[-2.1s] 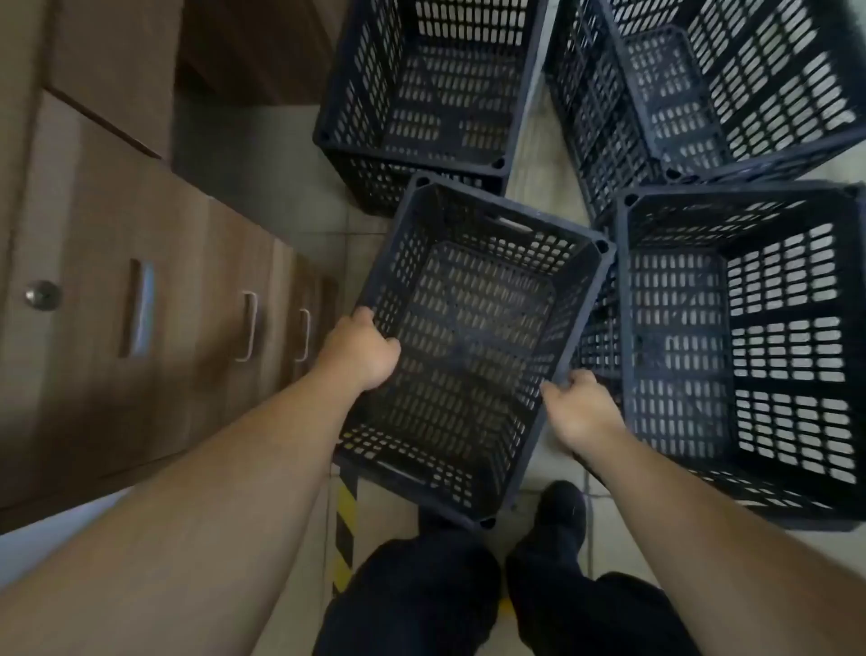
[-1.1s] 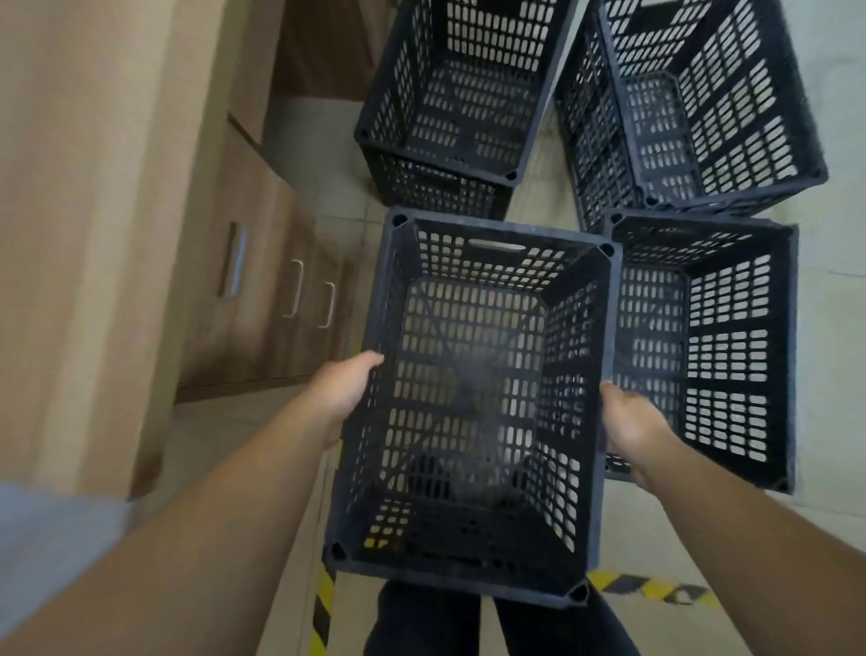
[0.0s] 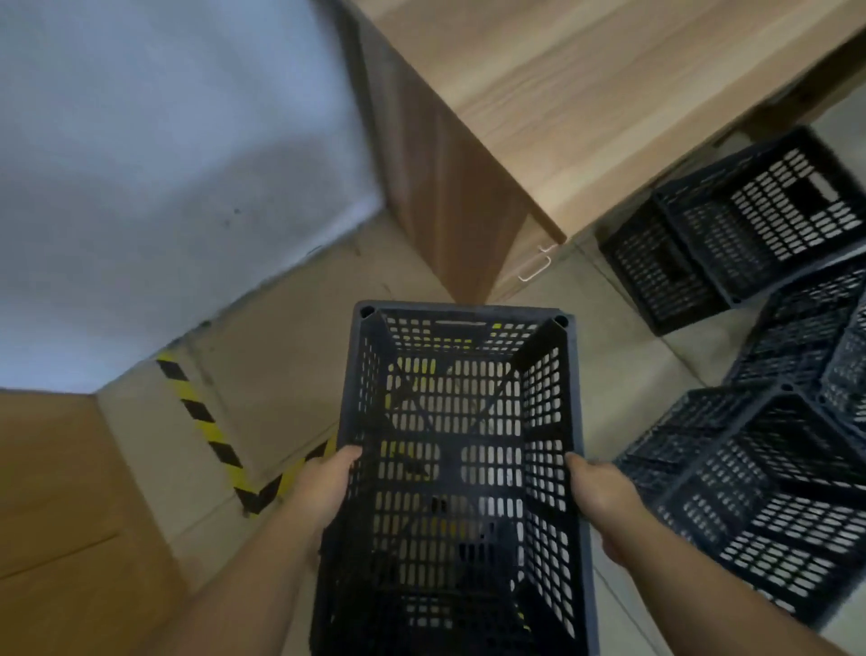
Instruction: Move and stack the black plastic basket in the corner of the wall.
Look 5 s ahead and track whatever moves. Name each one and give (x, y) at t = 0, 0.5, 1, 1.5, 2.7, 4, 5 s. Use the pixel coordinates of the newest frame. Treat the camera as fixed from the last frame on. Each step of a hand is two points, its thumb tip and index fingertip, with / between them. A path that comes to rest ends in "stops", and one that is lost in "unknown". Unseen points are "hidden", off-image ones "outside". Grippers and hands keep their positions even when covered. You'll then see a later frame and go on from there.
black plastic basket: (457, 480) (367, 439) (325, 398) (302, 366) (287, 336) stops
black plastic basket: (751, 500) (751, 500) (751, 500) (751, 500) (751, 500) (751, 500) (767, 522)
left hand: (359, 450)/(367, 476) (179, 436)/(198, 452) (179, 401)/(188, 411) (189, 378)/(192, 395) (275, 390)/(271, 365) (784, 561)/(768, 514) (753, 476)/(719, 449)
right hand: (570, 453)/(571, 472) (383, 370)/(396, 383) (316, 320)/(324, 333) (295, 308)/(305, 318) (338, 370)/(374, 350) outside (865, 595)/outside

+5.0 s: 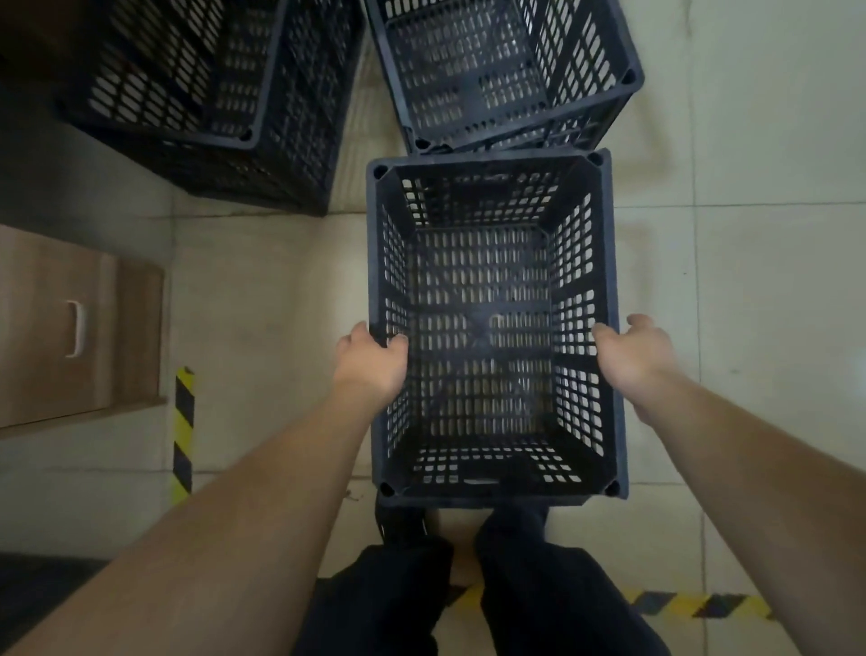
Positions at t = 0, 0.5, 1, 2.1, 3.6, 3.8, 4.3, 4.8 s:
black plastic basket: (494, 329) (495, 354) (447, 417) outside outside outside outside outside
left hand: (395, 330)/(367, 325) (375, 333)/(364, 352) (208, 408)/(219, 431) outside outside outside outside outside
right hand: (602, 322)/(630, 318) (601, 317)/(606, 341) (568, 363)/(570, 401) outside outside outside outside outside

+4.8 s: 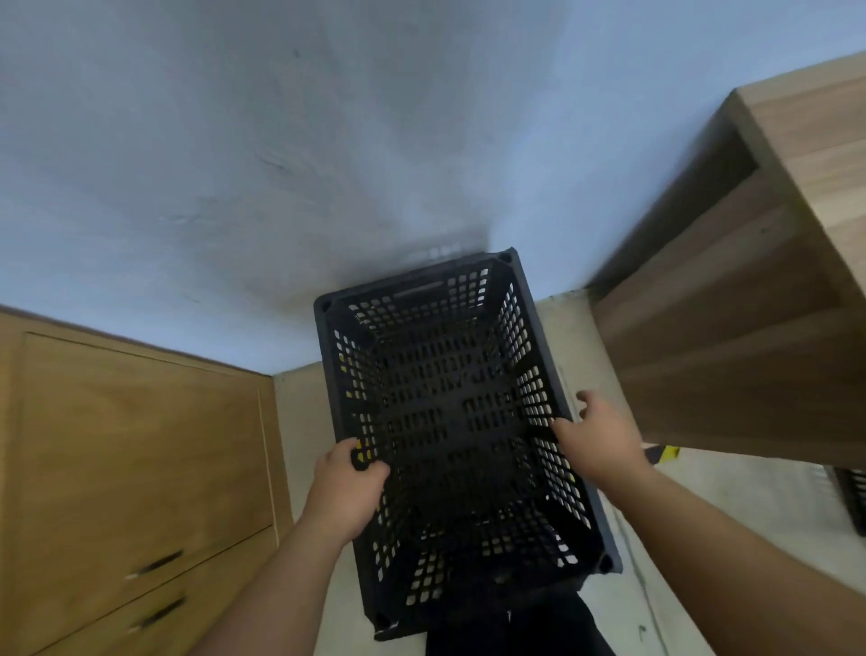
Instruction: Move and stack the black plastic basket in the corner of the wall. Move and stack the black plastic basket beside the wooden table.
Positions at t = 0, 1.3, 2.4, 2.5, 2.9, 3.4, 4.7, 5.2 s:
left hand: (383, 458)/(367, 436) outside outside outside outside outside outside outside
right hand: (560, 417)/(580, 390) outside unknown

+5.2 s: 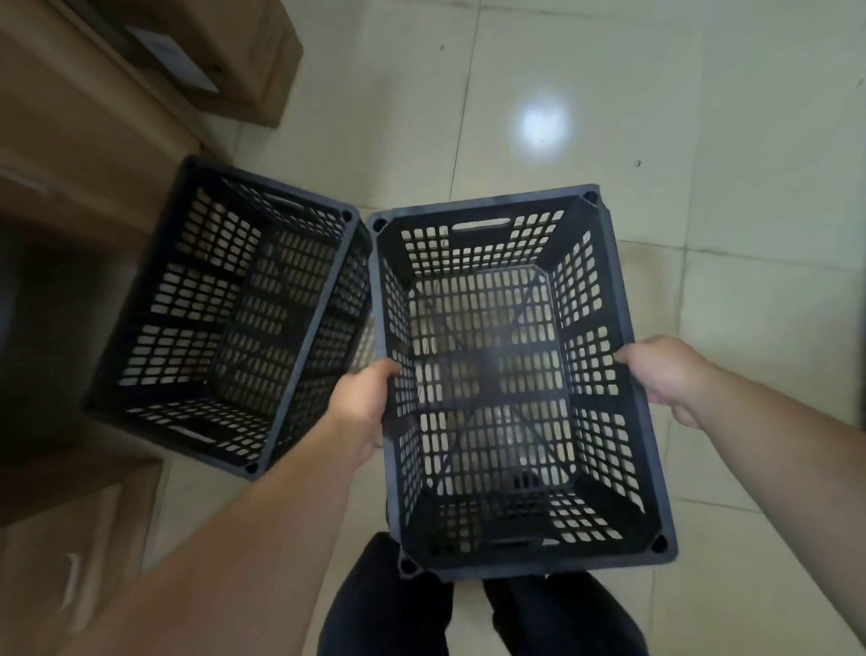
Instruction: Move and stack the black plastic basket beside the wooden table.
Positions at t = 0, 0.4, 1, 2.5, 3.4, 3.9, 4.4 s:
black plastic basket: (507, 383) (527, 412) hidden hidden hidden hidden hidden
left hand: (394, 369)/(406, 376) (303, 342)/(324, 369) unknown
right hand: (620, 356)/(622, 364) (763, 328)/(768, 363) unknown

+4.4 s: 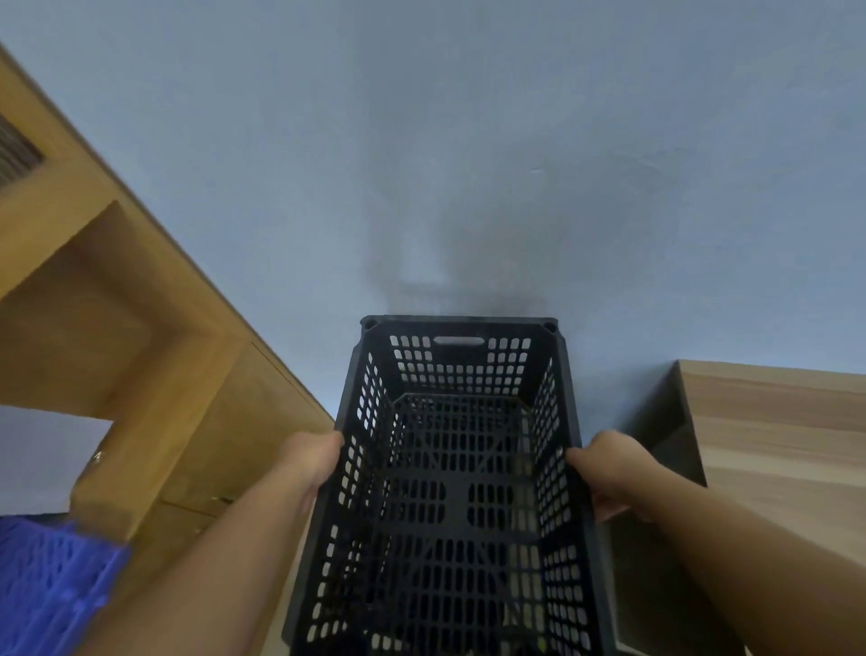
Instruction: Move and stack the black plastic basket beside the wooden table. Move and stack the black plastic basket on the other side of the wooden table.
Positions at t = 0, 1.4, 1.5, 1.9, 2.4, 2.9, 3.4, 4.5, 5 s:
black plastic basket: (456, 487) (407, 488) (407, 488) (411, 487) (411, 487) (411, 487) hidden hidden hidden
left hand: (339, 440)/(342, 457) (309, 434)/(313, 442) (310, 433)/(312, 440) (324, 431)/(319, 415) (466, 447)/(470, 433) outside outside unknown
right hand: (572, 455)/(583, 477) (507, 466)/(512, 465) (508, 465)/(515, 465) (519, 470)/(539, 473) (669, 573)/(686, 584) outside unknown

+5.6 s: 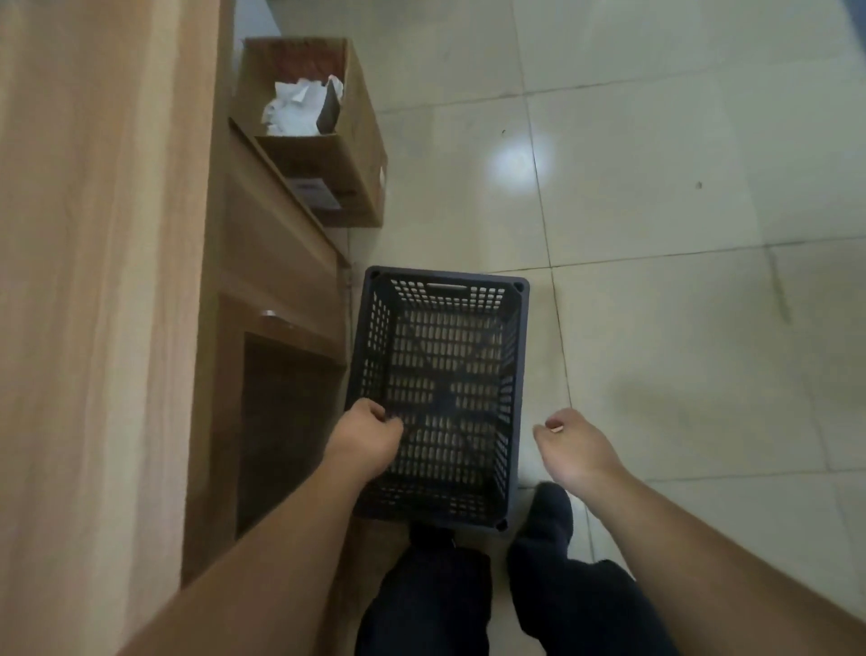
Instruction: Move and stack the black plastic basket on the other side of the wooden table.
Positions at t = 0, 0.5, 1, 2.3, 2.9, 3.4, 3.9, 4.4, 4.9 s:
left hand: (394, 413)/(385, 413) (377, 386)/(356, 381) (382, 378)/(381, 387) unknown
right hand: (541, 421)/(548, 417) (511, 402)/(526, 401) (523, 390)/(526, 402) unknown

